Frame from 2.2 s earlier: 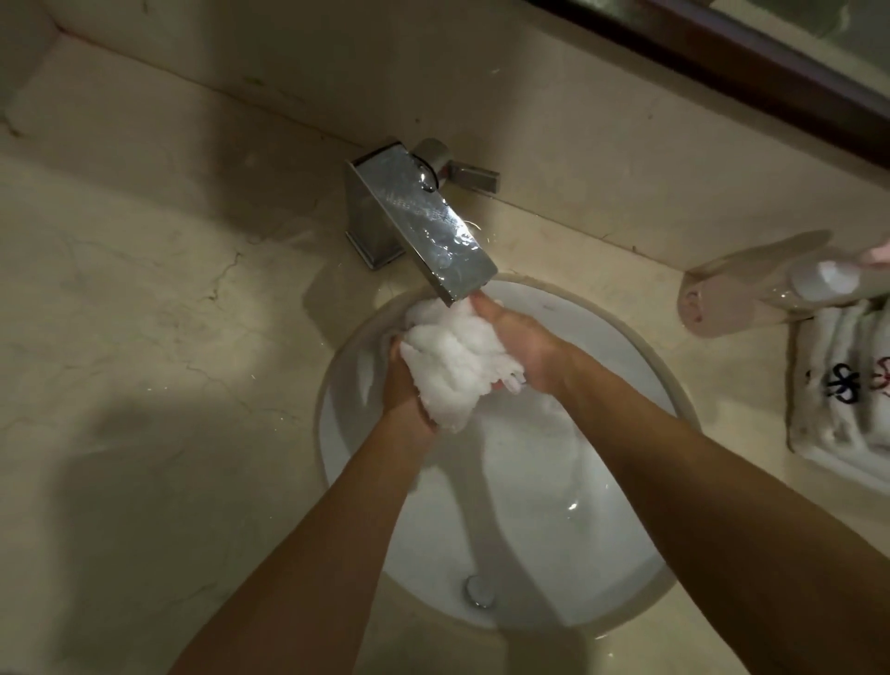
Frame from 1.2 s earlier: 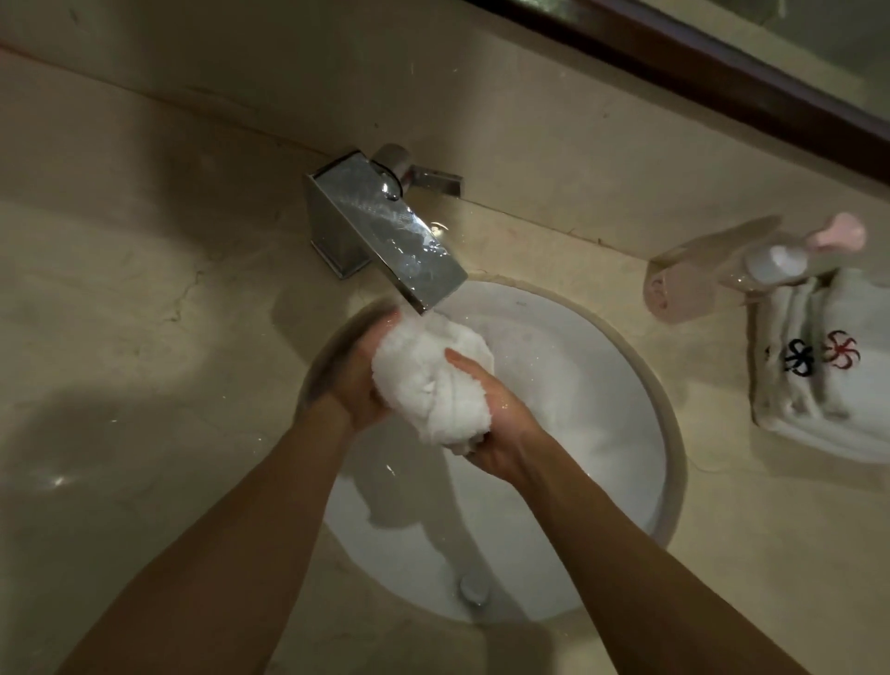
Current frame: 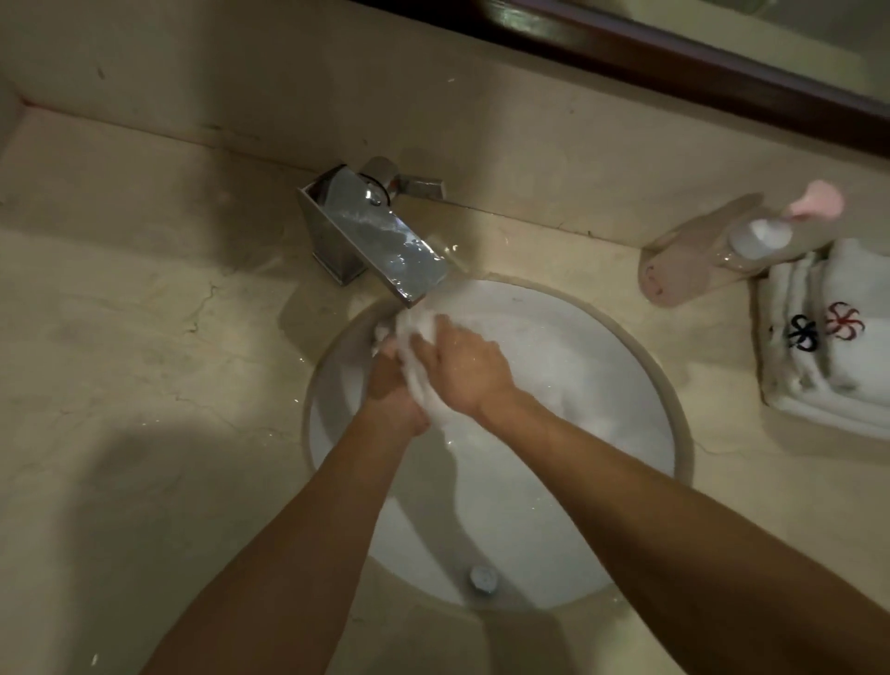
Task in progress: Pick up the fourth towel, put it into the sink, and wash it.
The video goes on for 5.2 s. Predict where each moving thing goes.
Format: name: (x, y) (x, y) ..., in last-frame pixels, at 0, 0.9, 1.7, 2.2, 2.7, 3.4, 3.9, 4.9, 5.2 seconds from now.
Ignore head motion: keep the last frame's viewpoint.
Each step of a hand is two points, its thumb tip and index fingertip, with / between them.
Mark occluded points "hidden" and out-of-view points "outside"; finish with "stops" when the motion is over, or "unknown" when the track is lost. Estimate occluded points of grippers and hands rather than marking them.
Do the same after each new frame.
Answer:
white towel with red flower logo: (420, 359) (433, 364) (400, 364) (434, 361) (435, 369) (424, 359) (438, 391) (532, 420) (533, 418)
left hand: (403, 330)/(443, 328) (396, 316)/(436, 332) (375, 331)/(420, 329) unknown
right hand: (409, 334)/(435, 329) (425, 362)/(417, 375) (370, 321)/(390, 319) (400, 358)/(436, 327) (428, 384)/(434, 378) (395, 358)/(418, 330) (418, 383)/(450, 345) (561, 413)/(538, 432) (561, 398)/(526, 420)

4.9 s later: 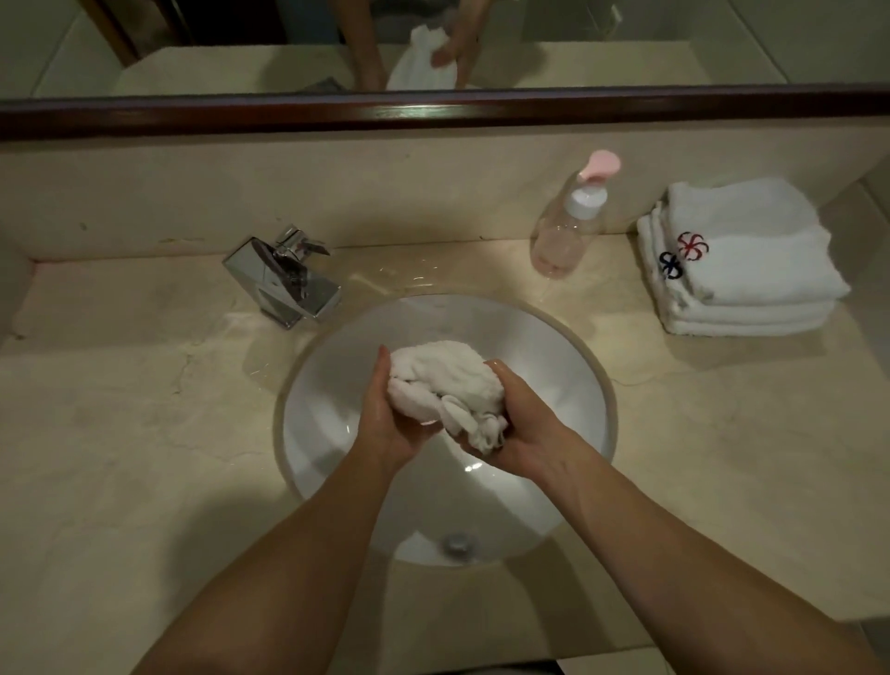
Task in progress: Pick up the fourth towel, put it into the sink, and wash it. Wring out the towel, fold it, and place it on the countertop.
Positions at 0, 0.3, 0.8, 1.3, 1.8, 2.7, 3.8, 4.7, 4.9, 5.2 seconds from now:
white towel with red flower logo: (448, 390) (451, 388) (440, 375) (448, 370) (449, 397) (449, 391) (468, 421) (461, 420) stops
left hand: (397, 341)/(444, 370) (420, 326)/(458, 351) (422, 331)/(441, 346) (421, 310)/(425, 332) (430, 348)/(426, 352) (439, 405)/(414, 340) (458, 396)/(473, 406) (437, 378)/(443, 394) (439, 408)/(457, 407) (447, 409)/(470, 414)
right hand: (460, 374)/(448, 394) (456, 362)/(439, 389) (441, 377)/(443, 382) (436, 371)/(453, 362) (469, 365)/(471, 382) (489, 378)/(487, 391) (485, 367)/(501, 381) (508, 371)/(519, 401) (469, 361)/(492, 379) (470, 356)/(493, 377)

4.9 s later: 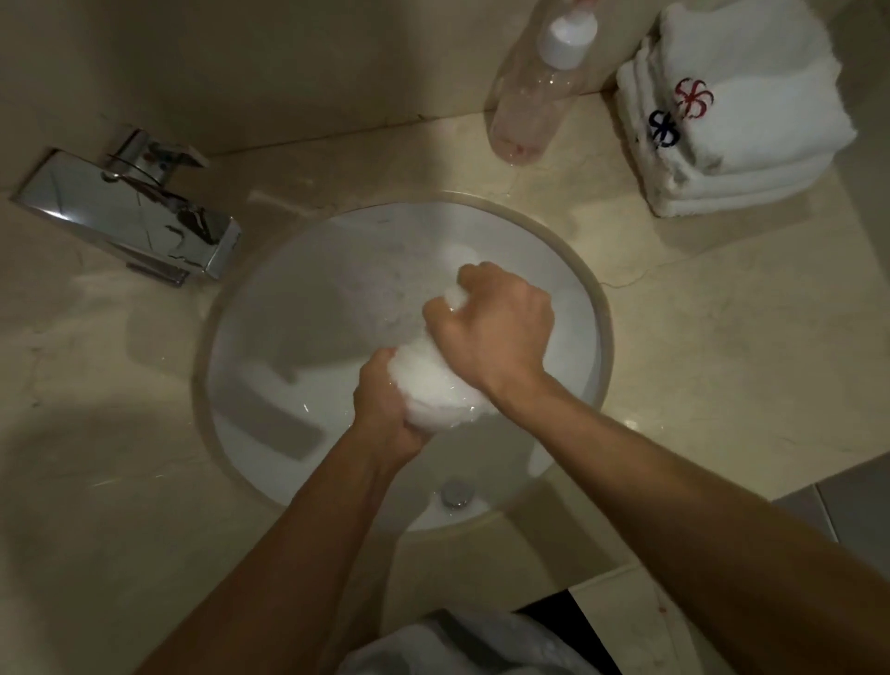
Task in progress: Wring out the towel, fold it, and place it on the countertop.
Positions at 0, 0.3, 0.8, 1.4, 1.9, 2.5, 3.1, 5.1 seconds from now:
white towel with red flower logo: (438, 379) (441, 374) (459, 370) (420, 407) (419, 409) (433, 418) (446, 367) outside
left hand: (408, 354)/(428, 348) (417, 353)/(445, 354) (408, 328)/(418, 325) (443, 391)/(458, 390) (432, 360)/(458, 400) (459, 430)/(477, 426) (432, 297)/(475, 351) (847, 343)/(843, 361)
right hand: (442, 296)/(476, 315) (440, 288)/(474, 311) (483, 285)/(494, 316) (400, 300)/(446, 322) (393, 292)/(437, 325) (379, 306)/(417, 322) (447, 280)/(485, 305) outside

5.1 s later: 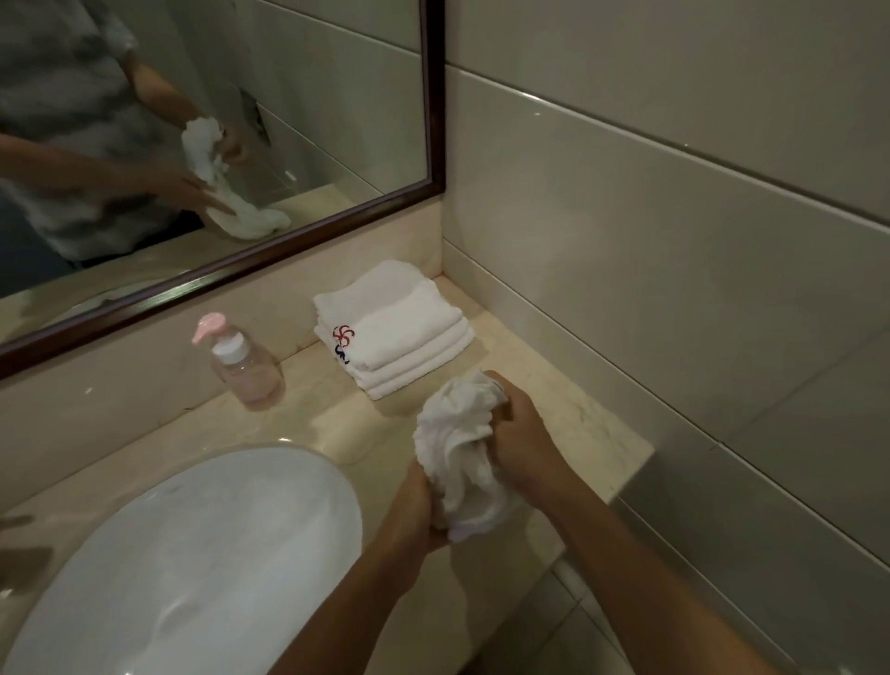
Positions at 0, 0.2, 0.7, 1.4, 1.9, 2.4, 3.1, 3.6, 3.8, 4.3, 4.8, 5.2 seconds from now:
white towel with red flower logo: (463, 455) (448, 456) (429, 438) (425, 399) (430, 389) (438, 393) (399, 378) (439, 442) (460, 439) (441, 390) (447, 352) (438, 324)
left hand: (437, 453)/(454, 463) (422, 464)/(418, 453) (399, 367)/(405, 365) (396, 299)/(397, 295) (401, 265)/(428, 272) (429, 334)/(424, 333) (353, 290)/(372, 325) (390, 378)/(398, 388) (391, 460)/(389, 420) (409, 382)/(409, 349) (395, 282)/(395, 258) (364, 222)/(337, 203)
right hand: (478, 405)/(460, 402) (448, 413)/(444, 389) (439, 360)/(449, 398) (428, 340)/(454, 373) (449, 307)/(447, 331) (460, 296)/(460, 325) (486, 272)/(478, 267) (467, 442)/(480, 402) (479, 378)/(476, 390) (486, 337)/(502, 337) (522, 276)/(543, 249) (541, 223)/(567, 208)

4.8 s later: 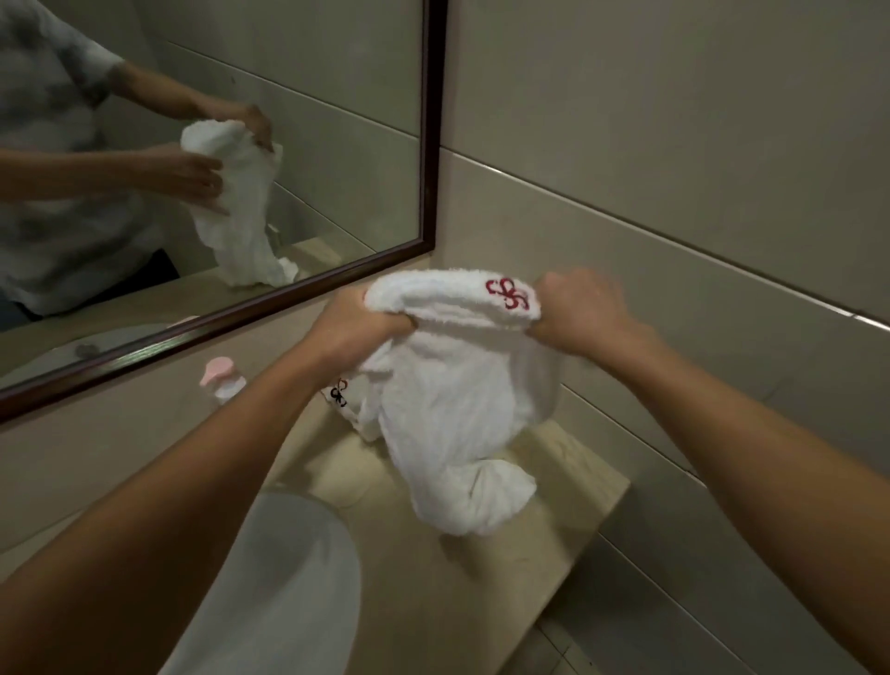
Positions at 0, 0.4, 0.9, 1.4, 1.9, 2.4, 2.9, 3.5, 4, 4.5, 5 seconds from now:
white towel with red flower logo: (456, 390) (462, 362) (478, 551) (462, 543) (462, 508) (437, 523) (446, 534) (431, 518) (436, 513) (474, 539) (487, 533)
left hand: (413, 327)/(412, 307) (406, 278)/(376, 261) (453, 550)/(453, 544) (434, 486)/(418, 490) (439, 492)/(429, 484) (414, 460)/(424, 461) (427, 455)/(398, 458) (396, 423)/(407, 420) (400, 412)/(409, 417) (495, 446)/(496, 446) (506, 476)/(486, 482)
right hand: (519, 323)/(534, 301) (546, 282)/(565, 270) (504, 536)/(508, 533) (480, 479)/(473, 486) (500, 484)/(500, 483) (442, 506)/(448, 440) (435, 483)/(443, 471) (413, 431)/(404, 433) (423, 429)/(436, 425) (525, 506)/(546, 526) (554, 478)/(552, 490)

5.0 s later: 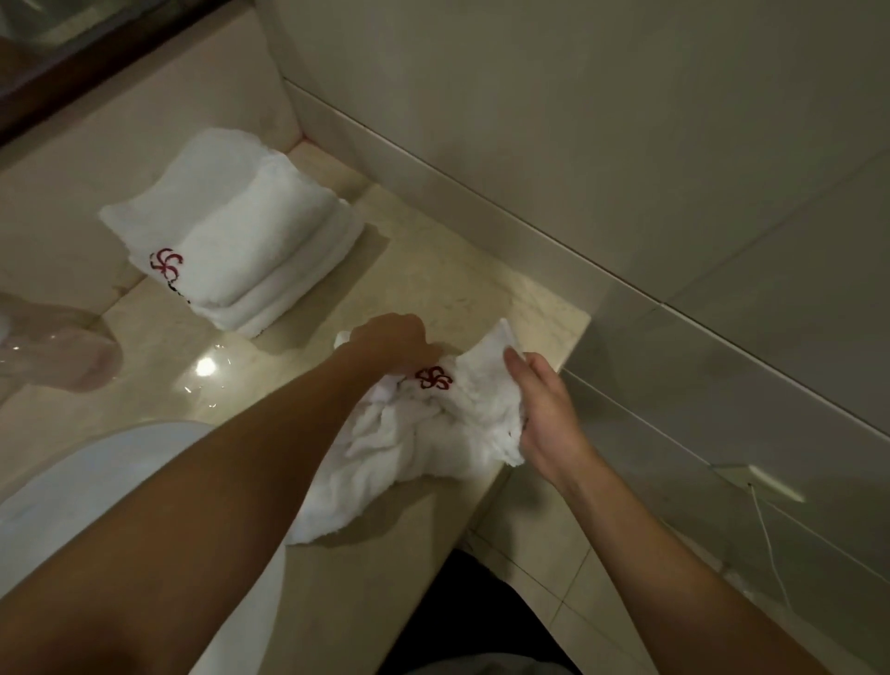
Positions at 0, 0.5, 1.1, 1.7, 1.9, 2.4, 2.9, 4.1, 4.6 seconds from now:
white towel with red flower logo: (417, 429) (407, 440) (396, 452) (399, 462) (398, 463) (388, 468) (383, 482) (316, 398) (270, 407)
left hand: (438, 349)/(414, 360) (426, 378)/(421, 370) (413, 365)/(425, 348) (435, 350)/(428, 349) (439, 348)/(434, 348) (409, 352)/(430, 360) (422, 352)/(456, 361) outside outside
right hand: (492, 355)/(491, 367) (491, 375)/(489, 356) (441, 371)/(453, 379) (447, 381)/(474, 378) (442, 376)/(439, 391) (429, 359)/(419, 362) (430, 349)/(426, 350) (690, 108)/(678, 125) outside

